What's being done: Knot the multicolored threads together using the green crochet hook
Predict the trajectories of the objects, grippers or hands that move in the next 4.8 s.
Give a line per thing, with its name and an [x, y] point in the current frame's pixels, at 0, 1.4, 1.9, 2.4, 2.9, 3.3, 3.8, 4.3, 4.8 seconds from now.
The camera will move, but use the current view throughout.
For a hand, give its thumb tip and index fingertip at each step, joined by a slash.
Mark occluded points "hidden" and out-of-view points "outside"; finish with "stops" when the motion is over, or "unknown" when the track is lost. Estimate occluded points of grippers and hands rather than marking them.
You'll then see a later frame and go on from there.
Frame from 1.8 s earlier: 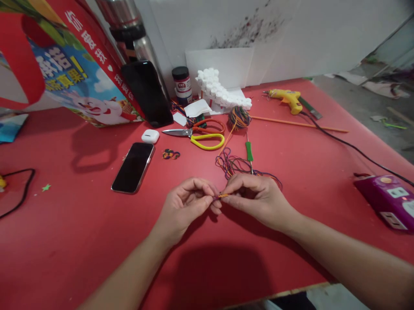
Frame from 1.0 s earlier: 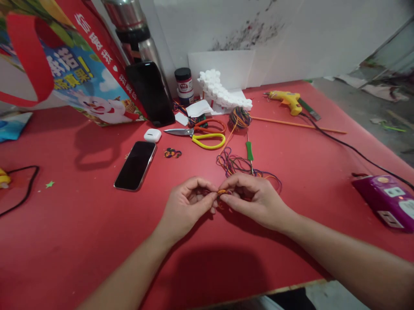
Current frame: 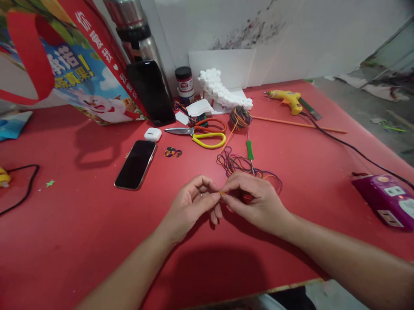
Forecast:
right hand: [221, 193]/[221, 199] [220, 193]/[221, 194] [221, 194]/[222, 196] [221, 195]/[222, 196] [223, 194]/[222, 193] [222, 194]/[222, 197] [221, 195]/[223, 194] [219, 196]/[224, 194] [221, 196]/[227, 193]

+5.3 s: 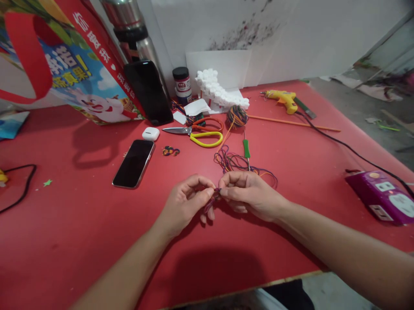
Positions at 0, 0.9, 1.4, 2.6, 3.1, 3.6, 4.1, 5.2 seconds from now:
multicolored knotted thread: [216, 192] [216, 193] [217, 193] [218, 180] [213, 185] [219, 181] [218, 187] [219, 187]
left hand: [219, 189]/[214, 191] [218, 189]/[213, 192] [218, 191]/[214, 192] [222, 186]/[215, 177] [219, 184]/[210, 188] [220, 184]/[210, 187] [217, 187]/[218, 199] [219, 186]/[212, 188]
right hand: [217, 192]/[223, 193] [216, 194]/[221, 190] [215, 194]/[223, 191] [222, 173]/[225, 180] [217, 183]/[213, 174] [220, 182]/[226, 183] [214, 186]/[224, 192] [218, 182]/[224, 193]

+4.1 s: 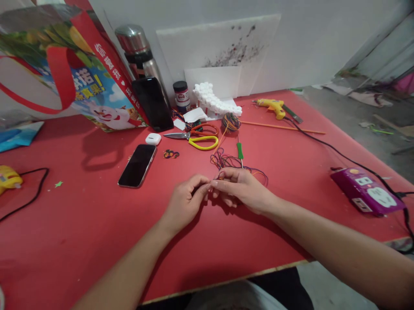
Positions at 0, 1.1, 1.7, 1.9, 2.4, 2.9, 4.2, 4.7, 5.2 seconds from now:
left hand: [212, 184]/[213, 194] [214, 183]/[208, 185] [203, 185]/[211, 193] [199, 184]/[208, 191] [176, 179]/[184, 180] [210, 181]/[210, 175] [214, 183]/[209, 186] [220, 186]/[211, 180] [213, 179]/[206, 177]
right hand: [208, 180]/[218, 188] [212, 177]/[218, 189] [212, 177]/[217, 189] [212, 176]/[219, 189] [217, 171]/[224, 182] [209, 184]/[220, 188] [210, 178]/[216, 181] [211, 185]/[213, 188] [206, 190]/[211, 191]

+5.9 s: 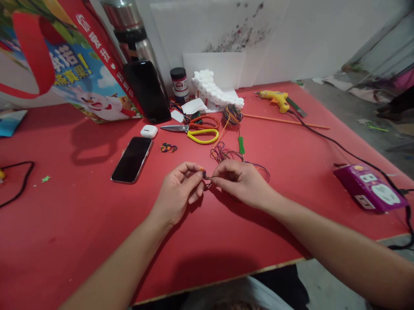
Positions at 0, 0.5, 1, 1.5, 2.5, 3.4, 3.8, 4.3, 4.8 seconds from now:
multicolored knotted thread: [207, 179] [206, 178] [207, 176] [206, 182] [208, 179] [210, 181] [212, 186] stops
left hand: [209, 172]/[202, 173] [211, 176]/[206, 173] [213, 172]/[211, 174] [210, 175]/[207, 181] [210, 174]/[208, 178] [212, 177]/[206, 181] [211, 185]/[210, 189] [208, 182]/[206, 188] [212, 184]/[211, 191]
right hand: [212, 179]/[215, 183] [212, 175]/[220, 177] [212, 177]/[211, 184] [209, 187]/[208, 199] [208, 181]/[209, 176] [206, 181]/[212, 181] [214, 190]/[216, 186] [210, 189]/[215, 185] [212, 187]/[217, 184]

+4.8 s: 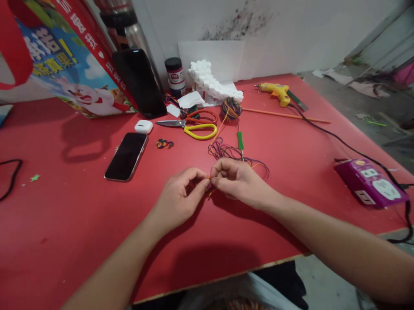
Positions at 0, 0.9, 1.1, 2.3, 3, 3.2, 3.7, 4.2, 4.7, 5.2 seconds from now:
right hand: [210, 184]/[214, 181] [206, 173]/[213, 172] [206, 182]/[214, 181] [210, 173]/[214, 173] [208, 180]/[214, 175] [205, 181]/[216, 177] [211, 179]/[217, 178] [211, 185]/[215, 182] [210, 178]/[216, 177] [208, 182]/[213, 180]

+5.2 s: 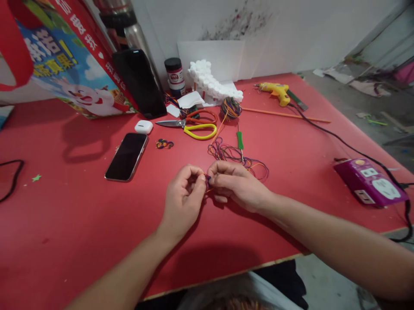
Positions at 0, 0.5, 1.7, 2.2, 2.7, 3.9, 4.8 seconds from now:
left hand: [206, 176]/[206, 183] [214, 179]/[203, 178] [204, 174]/[201, 180] [206, 170]/[202, 175] [207, 174]/[206, 179] [210, 174]/[205, 184] [208, 172]/[206, 185]
right hand: [208, 182]/[213, 180] [208, 181]/[212, 180] [213, 185]/[216, 188] [210, 179]/[212, 182] stops

